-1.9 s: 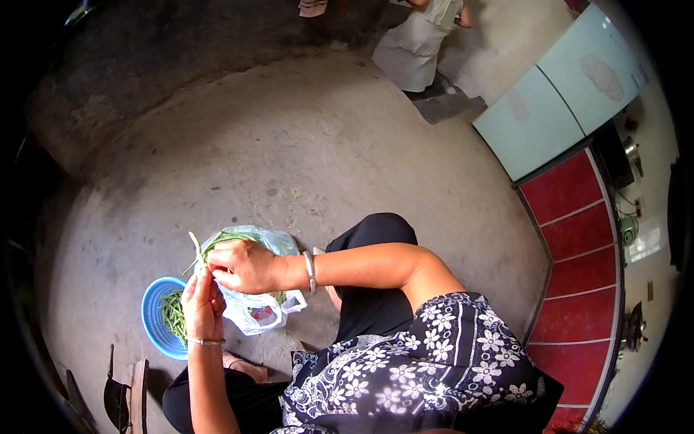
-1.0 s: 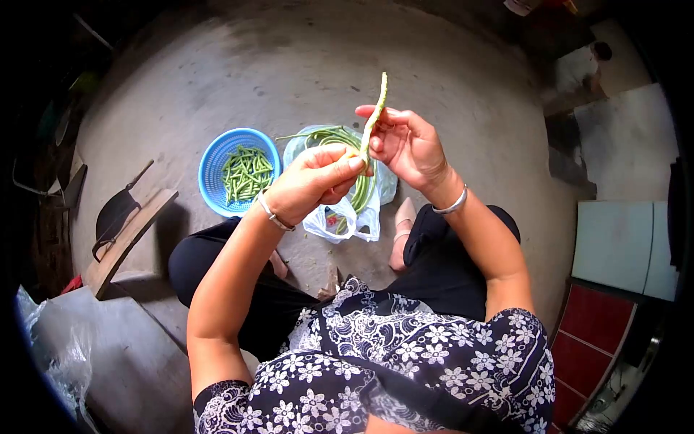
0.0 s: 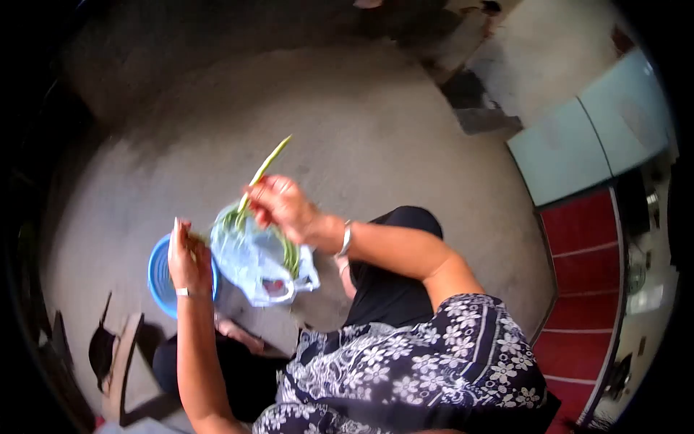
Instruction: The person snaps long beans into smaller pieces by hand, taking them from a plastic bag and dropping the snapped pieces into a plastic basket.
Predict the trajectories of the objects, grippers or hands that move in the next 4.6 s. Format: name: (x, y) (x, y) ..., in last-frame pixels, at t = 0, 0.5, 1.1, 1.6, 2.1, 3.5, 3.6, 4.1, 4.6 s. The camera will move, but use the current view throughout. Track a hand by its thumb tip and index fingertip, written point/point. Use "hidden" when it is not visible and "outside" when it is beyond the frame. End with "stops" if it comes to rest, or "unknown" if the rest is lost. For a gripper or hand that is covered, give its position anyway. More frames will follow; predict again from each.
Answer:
long green bean: (260, 174) (235, 216) (221, 219) (235, 210) (248, 204) (238, 204) (234, 207) (224, 215) (227, 221)
left hand: (177, 224)/(187, 229) (231, 234)/(243, 243) (227, 229)/(234, 243) (225, 243)/(241, 254) (240, 243)/(237, 242) (213, 225)/(224, 229) (228, 229)/(238, 234) (228, 226)/(232, 236) (226, 242)/(236, 249)
right hand: (249, 186)/(251, 196) (235, 222)/(243, 232) (244, 233)/(240, 229) (257, 187)/(245, 189) (251, 184)/(245, 191) (239, 209)/(239, 216) (235, 218)/(237, 225) (240, 240)/(238, 233) (282, 141)/(283, 145)

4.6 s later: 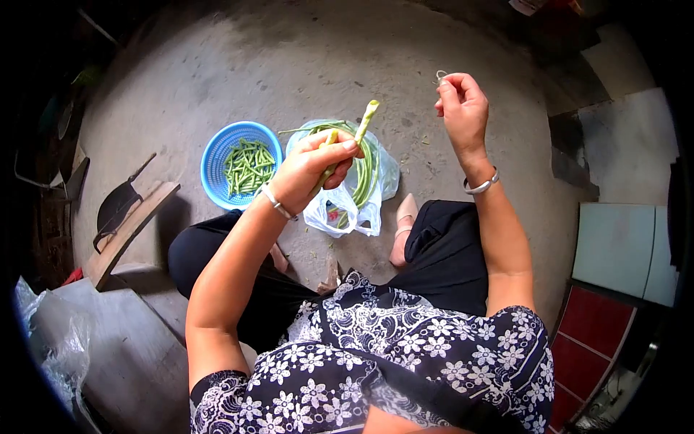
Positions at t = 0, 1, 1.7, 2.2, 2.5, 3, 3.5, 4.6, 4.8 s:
long green bean: (364, 123) (355, 155) (331, 138) hidden hidden hidden hidden hidden hidden
long green bean: hidden hidden hidden hidden hidden hidden (358, 175) (349, 132) (351, 130)
left hand: (353, 142)/(357, 155) (342, 156)/(335, 155) (337, 141)/(332, 135) (232, 136)/(220, 129) (280, 148)/(272, 138) (308, 226)/(314, 222) (329, 217)/(328, 211) (309, 134)/(315, 130) (309, 137)/(307, 128)
right hand: (443, 82)/(441, 85) (365, 157)/(361, 148) (354, 140)/(341, 145) (342, 255)/(338, 252) (334, 261)/(334, 259) (356, 208)/(358, 210) (362, 195)/(363, 195) (375, 152)/(364, 148) (375, 151)/(366, 147)

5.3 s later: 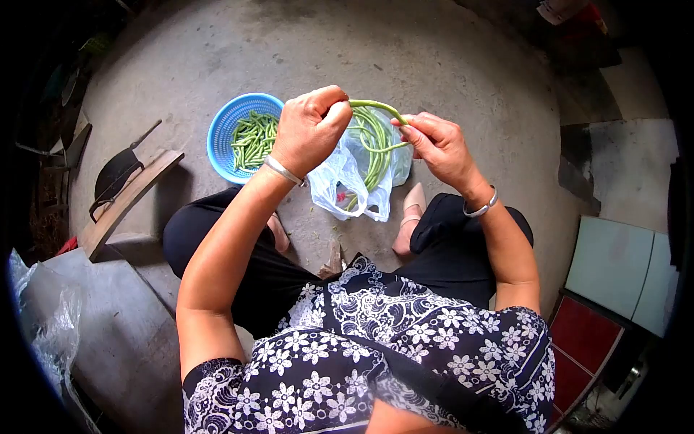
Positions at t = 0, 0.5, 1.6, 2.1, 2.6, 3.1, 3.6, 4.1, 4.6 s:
long green bean: (391, 111) (390, 105) (391, 149) (397, 140) (431, 107) (455, 100) (428, 108) (435, 106) (401, 118)
left hand: (342, 104)/(343, 109) (338, 96)/(351, 103) (383, 136)/(399, 160) (389, 169)/(385, 181) (347, 122)/(354, 134) (289, 98)/(306, 106) (385, 136)/(384, 145) (336, 98)/(342, 99) (376, 135)/(368, 136)
right hand: (408, 130)/(396, 123) (404, 128)/(392, 120) (408, 137)/(394, 122) (401, 117)/(388, 136) (422, 111)/(407, 109) (435, 111)/(418, 108) (429, 110)/(413, 115) (438, 106)/(421, 108) (416, 119)/(419, 118)

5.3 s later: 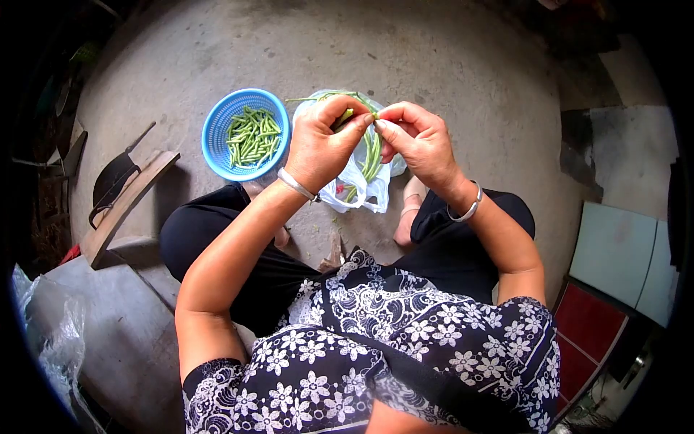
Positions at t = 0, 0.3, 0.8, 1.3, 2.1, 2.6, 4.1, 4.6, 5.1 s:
long green bean: (375, 116) (412, 103) (398, 122) (376, 83) (435, 69) (365, 85) (420, 70) (429, 96) (420, 89)
left hand: (367, 121)/(362, 119) (338, 165)/(333, 160) (372, 111)/(387, 133) (376, 124)/(381, 134) (329, 93)/(341, 98) (371, 112)/(370, 128) (390, 130)/(390, 143) (355, 103)/(360, 119) (377, 103)/(384, 125)
right hand: (384, 122)/(378, 120) (450, 78)/(438, 73) (408, 128)/(405, 117) (402, 93)/(381, 102) (421, 90)/(411, 97) (380, 136)/(384, 127) (414, 96)/(401, 103) (401, 104)/(388, 104) (411, 96)/(396, 105)

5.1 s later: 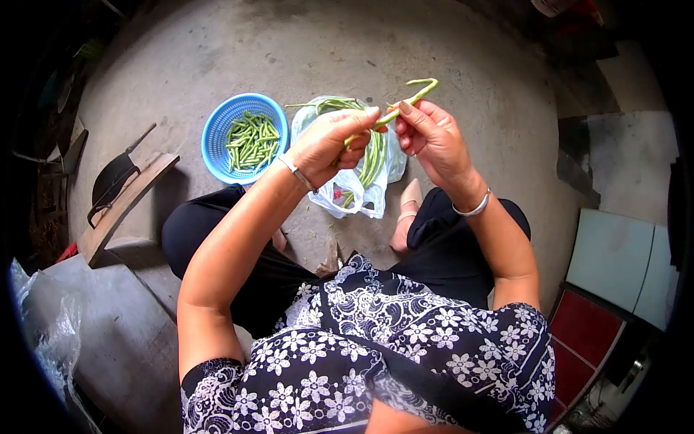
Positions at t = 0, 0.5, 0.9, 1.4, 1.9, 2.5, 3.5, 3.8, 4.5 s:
long green bean: (416, 97) (373, 91) (379, 104) (375, 79) (412, 94) (420, 92) (449, 96) (431, 120) (428, 118)
left hand: (375, 110)/(381, 131) (364, 107)/(364, 123) (368, 112)/(367, 130) (350, 107)/(360, 123) (380, 138)/(387, 156) (368, 107)/(376, 123) (346, 94)/(367, 102) (349, 94)/(372, 106) (349, 99)/(372, 110)
right hand: (408, 104)/(393, 111) (381, 133)/(384, 126) (379, 138)/(383, 130) (370, 178)/(370, 168) (424, 87)/(405, 91) (425, 89)/(407, 92) (445, 102)/(425, 110) (410, 141)/(389, 141) (411, 139)/(397, 144)

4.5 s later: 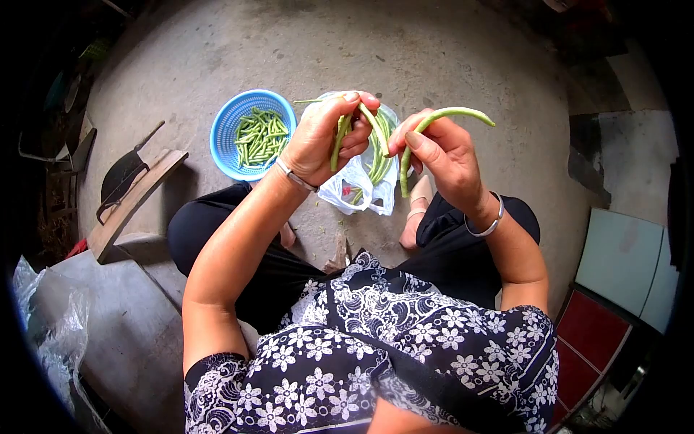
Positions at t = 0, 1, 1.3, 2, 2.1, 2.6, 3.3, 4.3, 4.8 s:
long green bean: (434, 115) (379, 87) (380, 87) (386, 87) (380, 84) (384, 88) (411, 109) (433, 97) (381, 117)
left hand: (353, 96)/(378, 107) (376, 114)/(372, 134) (376, 115)/(379, 128) (381, 120)/(380, 135) (376, 116)/(376, 131) (381, 120)/(381, 131) (391, 144)/(387, 158) (326, 82)/(337, 96) (387, 119)/(380, 118)
right hand: (416, 138)/(402, 142) (395, 141)/(397, 134) (397, 143)/(397, 136) (420, 117)/(420, 118) (407, 137)/(406, 130) (400, 147)/(400, 143) (424, 96)/(416, 102) (441, 88)/(431, 95) (387, 137)/(390, 127)

